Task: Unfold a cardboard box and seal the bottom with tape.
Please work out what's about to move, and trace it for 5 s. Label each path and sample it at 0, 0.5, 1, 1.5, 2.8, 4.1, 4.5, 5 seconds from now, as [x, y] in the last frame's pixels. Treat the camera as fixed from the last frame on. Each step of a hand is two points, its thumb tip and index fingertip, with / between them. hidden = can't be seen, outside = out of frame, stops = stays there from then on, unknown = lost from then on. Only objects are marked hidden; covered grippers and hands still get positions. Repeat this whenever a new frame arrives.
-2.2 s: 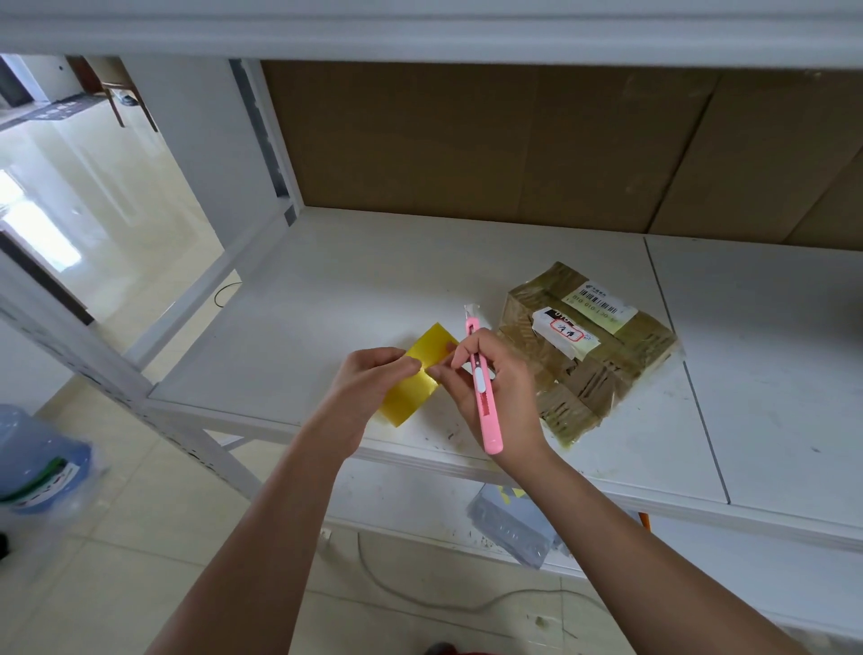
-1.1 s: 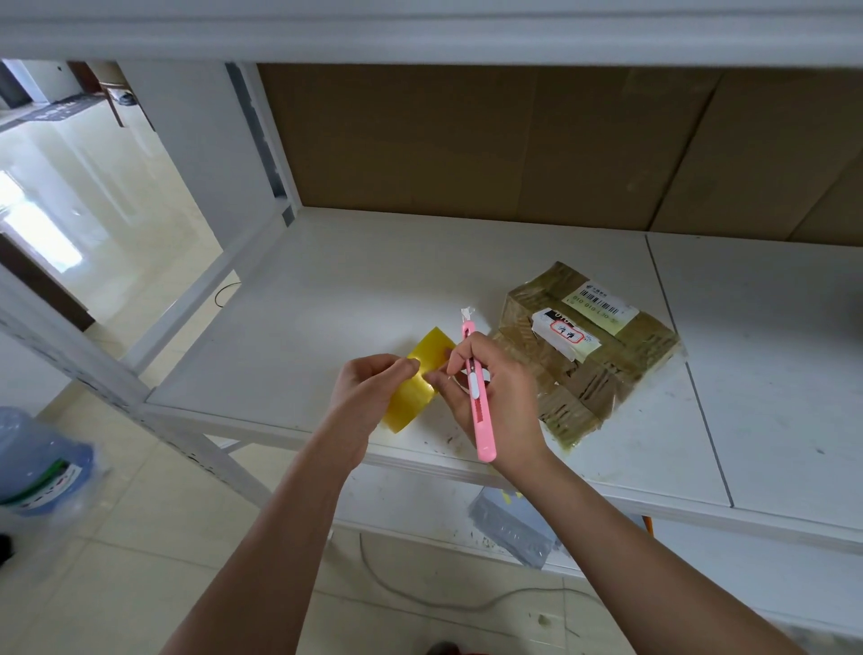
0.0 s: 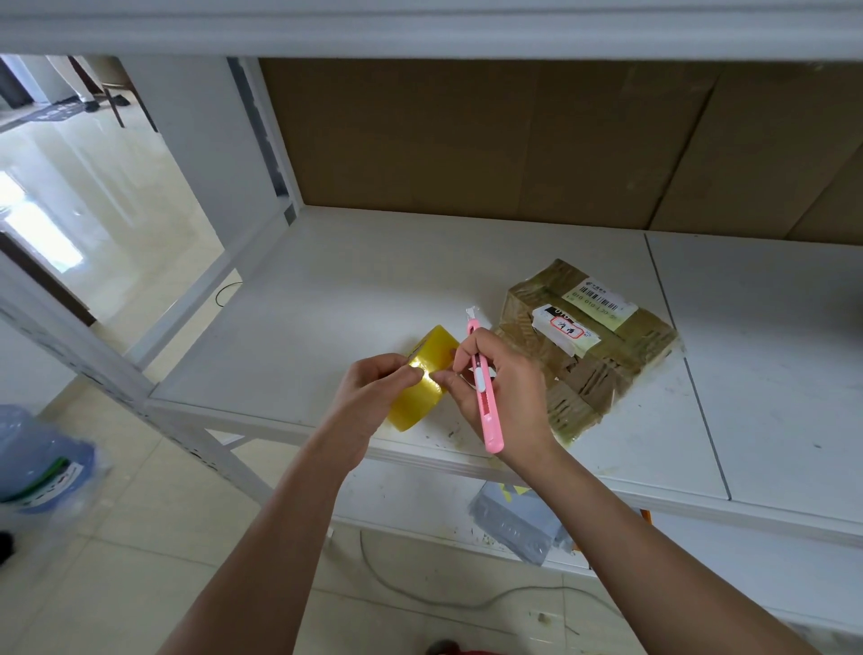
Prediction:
pink utility knife: [484, 384] [482, 381] [485, 383] [472, 387] [479, 402] [492, 379] stops
left hand: [422, 368]/[428, 382] [425, 360]/[429, 382] [425, 368]/[433, 384] [429, 364]/[437, 378] [443, 381]/[451, 376] [442, 387]/[433, 393] [421, 380]/[421, 393] [426, 377]/[420, 394]
right hand: [434, 371]/[460, 370] [434, 368]/[458, 367] [442, 372]/[459, 366] [456, 369]/[449, 379] [484, 387]/[471, 383] [468, 369]/[483, 363] [444, 373]/[480, 360] [440, 373]/[477, 363]

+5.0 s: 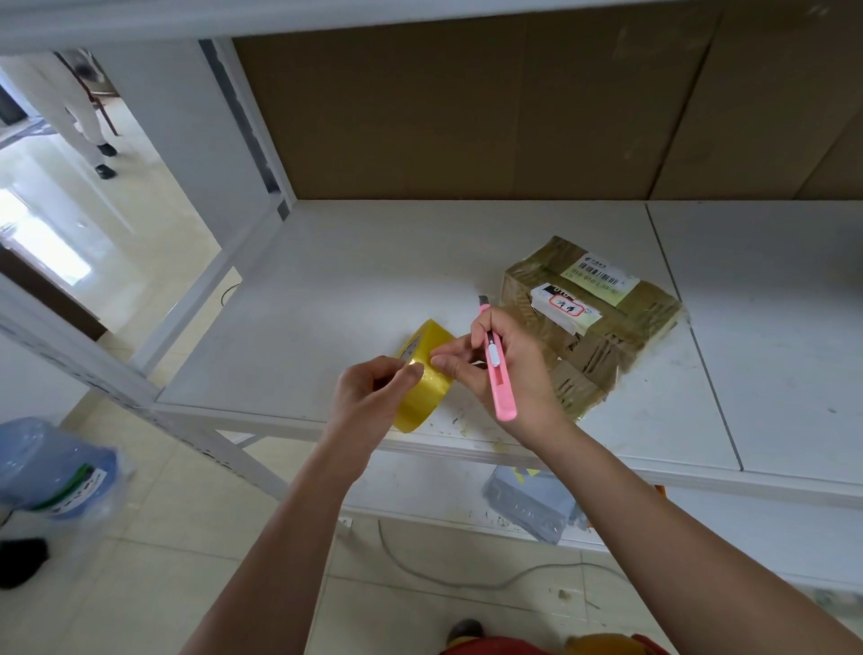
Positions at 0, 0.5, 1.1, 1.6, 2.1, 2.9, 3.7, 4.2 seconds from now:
pink utility knife: [496, 362] [477, 386] [489, 370] [490, 373] [491, 373] [494, 369] [470, 377] [470, 371]
left hand: [425, 365]/[419, 383] [415, 349]/[414, 393] [423, 374]/[430, 365] [423, 364]/[427, 384] [432, 365]/[429, 377] [419, 372]/[423, 380] [420, 358]/[418, 384] [438, 377]/[436, 379]
right hand: [438, 361]/[474, 348] [441, 369]/[463, 368] [464, 357]/[479, 350] [442, 363]/[473, 355] [444, 364]/[472, 356] [444, 367]/[472, 354] [434, 363]/[449, 362] [462, 364]/[457, 356]

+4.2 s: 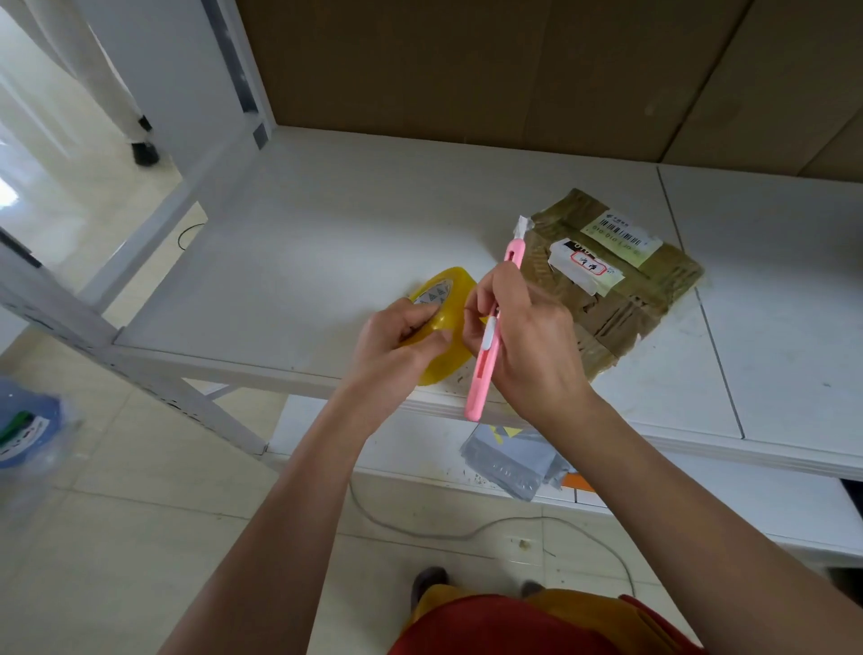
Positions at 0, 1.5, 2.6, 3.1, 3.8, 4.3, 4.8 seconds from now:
yellow packing tape roll: [440, 324] [424, 337] [467, 329] [466, 332] [463, 338] [471, 332] [453, 332]
pink utility knife: [494, 325] [508, 307] [531, 338] [531, 344] [531, 352] [533, 343] [511, 341]
left hand: [453, 331]/[448, 334] [424, 319]/[423, 262] [442, 333]/[432, 298] [439, 339]/[434, 304] [435, 349]/[430, 312] [437, 335]/[442, 328] [404, 330]/[416, 339]
right hand: [482, 319]/[482, 308] [469, 291]/[470, 290] [480, 372]/[508, 326] unknown

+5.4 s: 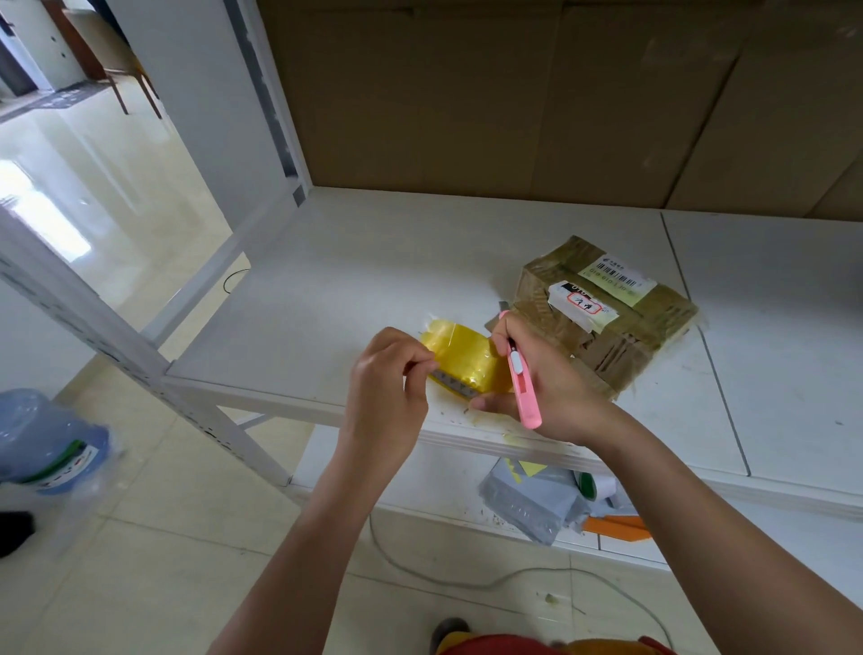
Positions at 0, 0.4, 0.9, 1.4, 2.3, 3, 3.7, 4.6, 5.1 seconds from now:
yellow packing tape roll: [464, 361] [464, 359] [466, 354] [476, 354] [465, 354] [458, 374] [408, 325] [421, 323] [408, 320]
pink utility knife: [519, 367] [515, 368] [520, 363] [525, 362] [511, 367] [524, 383] [485, 352] [468, 269] [507, 245]
left hand: [419, 361]/[427, 363] [409, 342]/[417, 347] [461, 338]/[444, 334] [458, 341]/[452, 335] [418, 329]/[429, 324] [376, 331]/[376, 339] [324, 297]/[327, 307] [386, 264]/[429, 282] [411, 368]/[392, 316]
right hand: [471, 394]/[494, 357] [475, 384]/[494, 358] [471, 396]/[500, 351] [482, 386]/[507, 350] [473, 395]/[494, 355] [490, 402]/[500, 370] [463, 324]/[474, 347] [431, 278]/[462, 253] [486, 236]/[488, 225]

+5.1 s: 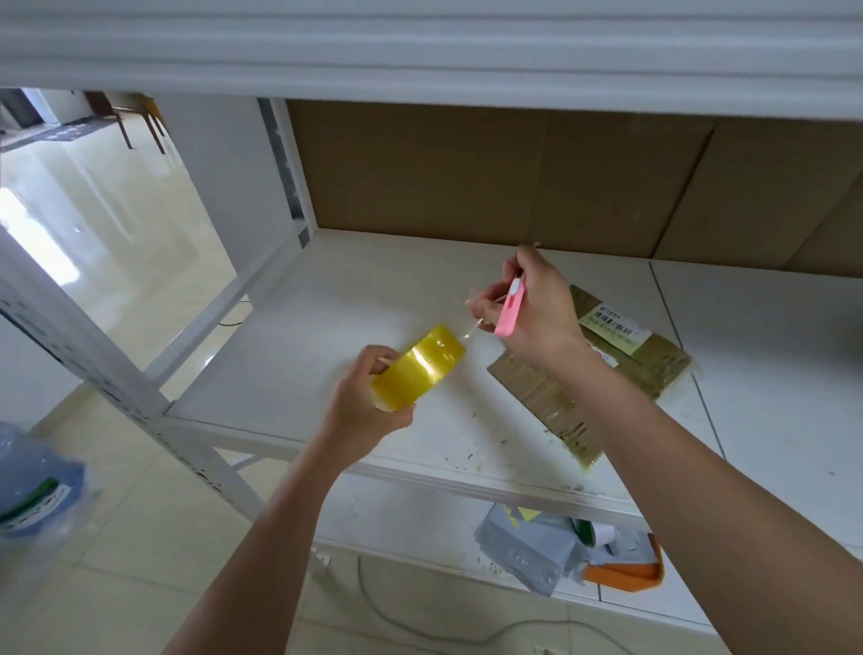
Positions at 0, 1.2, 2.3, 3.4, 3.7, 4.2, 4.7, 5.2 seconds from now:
yellow packing tape roll: [418, 367] [330, 383] [364, 364] stops
pink utility knife: [514, 297] [431, 388] [702, 416] [705, 420] [706, 418] [714, 418] [695, 422] [694, 422]
left hand: [417, 412]/[399, 360] [349, 377]/[351, 326] [566, 394]/[624, 383] [571, 401]/[570, 406] [579, 409]/[582, 417] [580, 413]/[591, 417] [583, 416]/[579, 416] [577, 422]/[573, 414]
right hand: [493, 288]/[496, 279] [427, 381]/[418, 385] [689, 404]/[672, 400] [683, 394]/[672, 387] [681, 393]/[671, 386] [689, 398]/[659, 398] [678, 400]/[676, 413] [664, 409]/[676, 415]

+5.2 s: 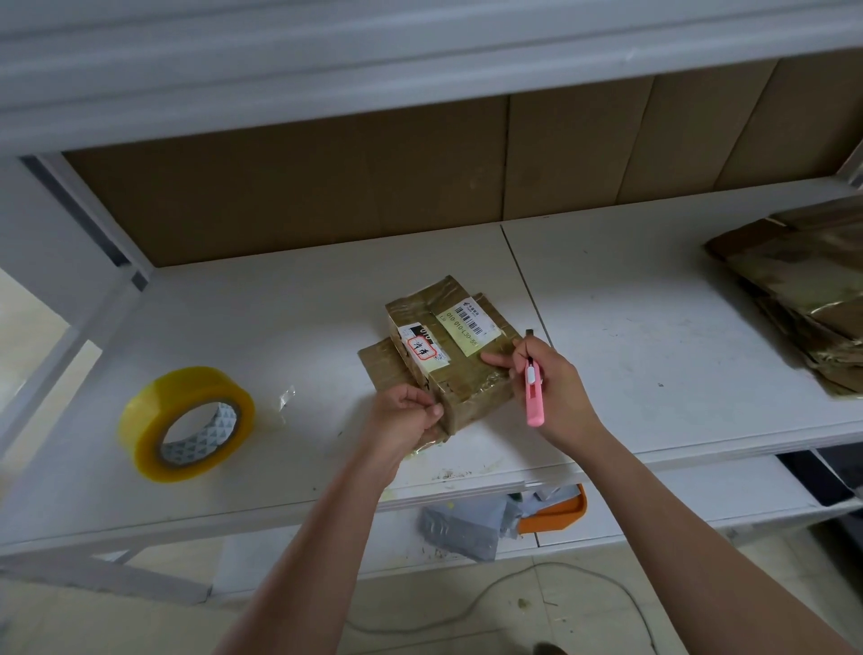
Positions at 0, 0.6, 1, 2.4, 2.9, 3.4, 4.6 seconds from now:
pink utility knife: [533, 381] [524, 376] [536, 387] [520, 381] [523, 386] [523, 385] [560, 376]
left hand: [438, 410]/[430, 404] [420, 395]/[429, 373] [438, 412]/[446, 386] [466, 398]/[457, 371] [466, 397]/[465, 370] [460, 396]/[461, 377] [426, 422]/[460, 376]
right hand: [508, 374]/[514, 379] [504, 375]/[510, 375] [501, 369]/[505, 380] [468, 381]/[502, 366] [490, 361]/[493, 362] [488, 363]/[480, 373] [519, 366]/[536, 372]

